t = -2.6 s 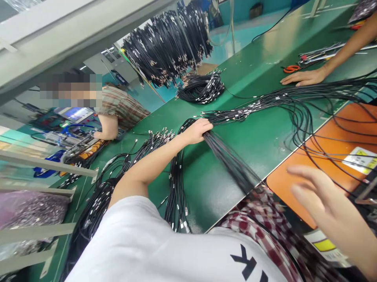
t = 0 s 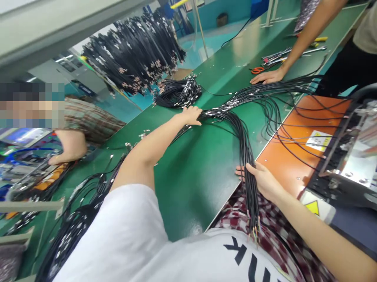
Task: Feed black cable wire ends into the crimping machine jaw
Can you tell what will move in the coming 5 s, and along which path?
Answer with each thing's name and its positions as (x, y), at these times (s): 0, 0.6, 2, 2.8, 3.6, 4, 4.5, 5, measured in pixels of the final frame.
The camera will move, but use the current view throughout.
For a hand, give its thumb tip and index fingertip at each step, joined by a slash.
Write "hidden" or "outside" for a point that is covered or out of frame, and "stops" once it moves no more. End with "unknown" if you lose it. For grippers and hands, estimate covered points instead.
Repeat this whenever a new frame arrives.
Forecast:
bundle of black cables: (209, 115) (217, 115) (227, 118) stops
left hand: (209, 126)/(212, 116) (258, 155)/(260, 159) (333, 198)/(332, 197) (351, 196)/(352, 198) (364, 194)/(348, 193) (356, 192)/(347, 193) (351, 193)/(341, 190) (346, 189)/(336, 188)
right hand: (245, 165)/(244, 166) (286, 184)/(276, 180) (345, 207)/(343, 203) (364, 200)/(361, 200) (345, 197)/(342, 201) (343, 196)/(341, 200) (343, 195)/(341, 198) (339, 194)/(339, 197)

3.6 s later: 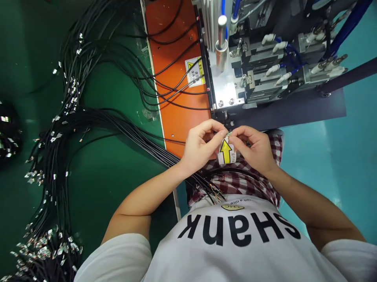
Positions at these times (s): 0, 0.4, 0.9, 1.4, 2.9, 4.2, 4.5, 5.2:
single black cable: (174, 141) (170, 139) (168, 139) (167, 140) (185, 122) (185, 119) (183, 119) (181, 119)
left hand: (232, 131)/(226, 135) (228, 134)/(227, 134) (226, 137)/(222, 135) (223, 133)/(219, 135) (222, 123)/(228, 122) (219, 126)/(227, 122) stops
right hand: (229, 138)/(231, 140) (228, 136)/(229, 141) (227, 138)/(228, 141) (225, 137)/(226, 140) (235, 117)/(236, 122) (235, 118)/(237, 122) (236, 123)/(237, 125) (236, 116)/(235, 119)

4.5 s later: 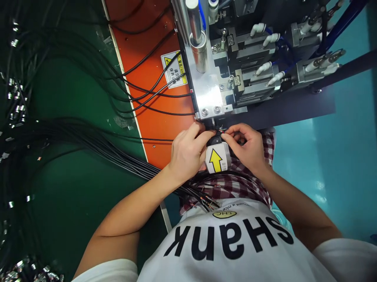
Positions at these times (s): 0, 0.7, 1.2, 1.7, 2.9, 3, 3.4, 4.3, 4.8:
single black cable: (158, 139) (158, 139) (157, 137) (158, 136) (153, 138) (152, 137) (148, 136) (151, 129) (151, 129)
single black cable: hidden hidden hidden hidden hidden hidden hidden (135, 190) (146, 188)
left hand: (207, 140)/(214, 134) (206, 139)/(215, 135) (207, 139)/(211, 135) (205, 140)/(212, 136) (186, 159)/(195, 142) (185, 159)/(195, 141) (180, 154)/(188, 134) (186, 200)/(192, 186) (200, 176)/(207, 168)
right hand: (226, 134)/(227, 136) (225, 127)/(224, 129) (224, 128)/(226, 132) (231, 133)/(226, 127) (221, 129)/(225, 135) (222, 130)/(225, 136) (244, 136)/(239, 138) (238, 182)/(220, 179) (225, 178)/(221, 159)

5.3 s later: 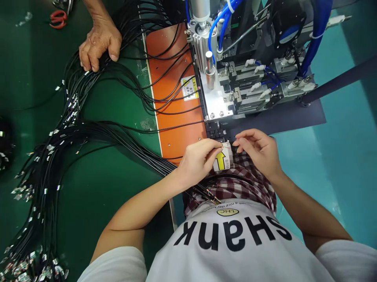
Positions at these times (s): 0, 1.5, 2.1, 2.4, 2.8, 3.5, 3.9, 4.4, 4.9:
single black cable: (173, 158) (175, 159) (172, 160) (171, 161) (170, 162) (170, 164) stops
right hand: (236, 142)/(235, 141) (224, 150)/(226, 148) (223, 148)/(226, 149) (223, 150)/(225, 151) (222, 150)/(223, 152) (223, 150)/(225, 153) (224, 150)/(226, 152) (223, 150)/(224, 153) (227, 150)/(225, 148)

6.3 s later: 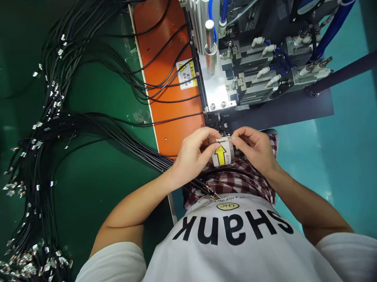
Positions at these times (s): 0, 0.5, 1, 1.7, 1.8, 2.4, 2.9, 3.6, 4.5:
single black cable: (167, 157) (168, 148) stops
left hand: (221, 144)/(221, 142) (212, 129)/(218, 127) (213, 128)/(220, 126) (214, 129)/(221, 126) (214, 129)/(221, 125) (213, 130)/(219, 125) (214, 130)/(219, 126) (210, 131)/(219, 127) (213, 129)/(216, 127)
right hand: (231, 139)/(232, 142) (229, 123)/(230, 126) (229, 123)/(230, 126) (230, 122)/(230, 126) (231, 122)/(230, 126) (231, 121)/(230, 121) (228, 121)/(229, 123) (226, 121)/(225, 121) (230, 128)/(230, 131)

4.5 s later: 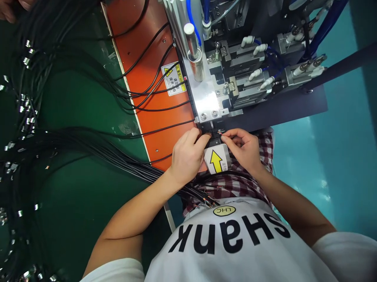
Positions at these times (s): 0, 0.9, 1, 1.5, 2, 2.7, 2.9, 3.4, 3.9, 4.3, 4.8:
single black cable: (162, 159) (158, 160) (156, 161) (153, 142) (148, 117) (139, 65) stops
single black cable: hidden hidden hidden hidden hidden (119, 156) (124, 158) (145, 158) (147, 164) (147, 163) (147, 160)
left hand: (206, 141)/(210, 137) (197, 151)/(200, 140) (190, 157)/(192, 142) (182, 152)/(181, 133) (96, 139)/(101, 132) (155, 196)/(167, 194) (170, 190)/(177, 186) (213, 172)/(215, 164) (211, 165)/(216, 161) (209, 165)/(213, 160) (214, 165)/(215, 161)
right hand: (224, 138)/(224, 140) (220, 129)/(224, 134) (220, 129)/(223, 134) (241, 128)/(233, 134) (253, 146)/(249, 146) (255, 152)/(252, 155) (240, 167)/(235, 163) (220, 168)/(219, 160) (223, 159)/(221, 156) (217, 162)/(219, 158) (218, 161)/(219, 161)

